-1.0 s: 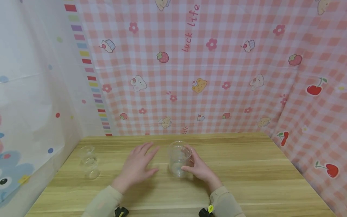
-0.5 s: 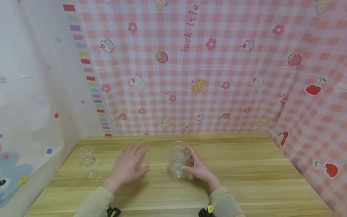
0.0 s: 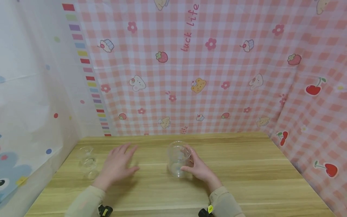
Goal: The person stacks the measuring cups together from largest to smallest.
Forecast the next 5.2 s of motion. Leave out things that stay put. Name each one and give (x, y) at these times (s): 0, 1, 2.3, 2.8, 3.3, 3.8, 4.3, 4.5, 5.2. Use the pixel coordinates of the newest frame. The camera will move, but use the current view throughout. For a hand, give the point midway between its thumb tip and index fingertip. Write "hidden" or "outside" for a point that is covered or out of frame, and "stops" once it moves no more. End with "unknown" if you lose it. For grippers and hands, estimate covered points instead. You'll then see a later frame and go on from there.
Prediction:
left hand: (139, 154) (119, 148) (98, 142) (95, 146) (95, 148) (94, 148) (94, 148) (94, 148) (97, 149)

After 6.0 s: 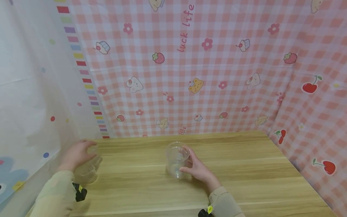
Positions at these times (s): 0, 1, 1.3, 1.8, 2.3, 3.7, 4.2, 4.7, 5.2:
small clear measuring cup: (93, 154) (105, 151) (109, 151) (116, 152) (122, 153) (136, 155) (141, 154) (146, 152) (149, 149)
left hand: (100, 148) (111, 145) (116, 146) (123, 148) (128, 150) (141, 151) (146, 150) (150, 148) (153, 145)

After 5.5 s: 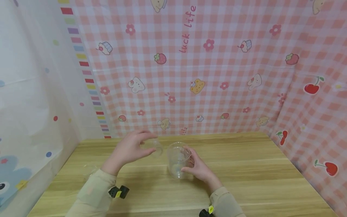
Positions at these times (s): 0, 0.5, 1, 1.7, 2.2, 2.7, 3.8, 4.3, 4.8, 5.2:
small clear measuring cup: (153, 146) (157, 144) (164, 142) (171, 144) (174, 147) (176, 149) (180, 153) (180, 154) stops
left hand: (157, 142) (161, 139) (168, 138) (175, 140) (178, 143) (180, 145) (181, 149) (182, 151) stops

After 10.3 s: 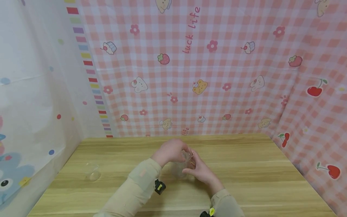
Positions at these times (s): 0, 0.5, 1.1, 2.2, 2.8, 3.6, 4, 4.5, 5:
left hand: (185, 154) (184, 154) (187, 154) (189, 150) (183, 150) (163, 149) (157, 151) (148, 152) (138, 153)

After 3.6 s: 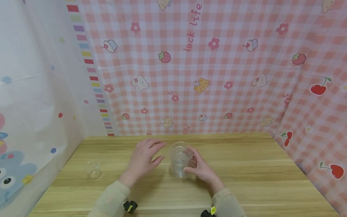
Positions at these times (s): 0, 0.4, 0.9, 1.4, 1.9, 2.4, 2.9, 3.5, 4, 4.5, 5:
left hand: (164, 148) (158, 150) (149, 151) (139, 151) (127, 151) (117, 155) (109, 159) (103, 161) (101, 162) stops

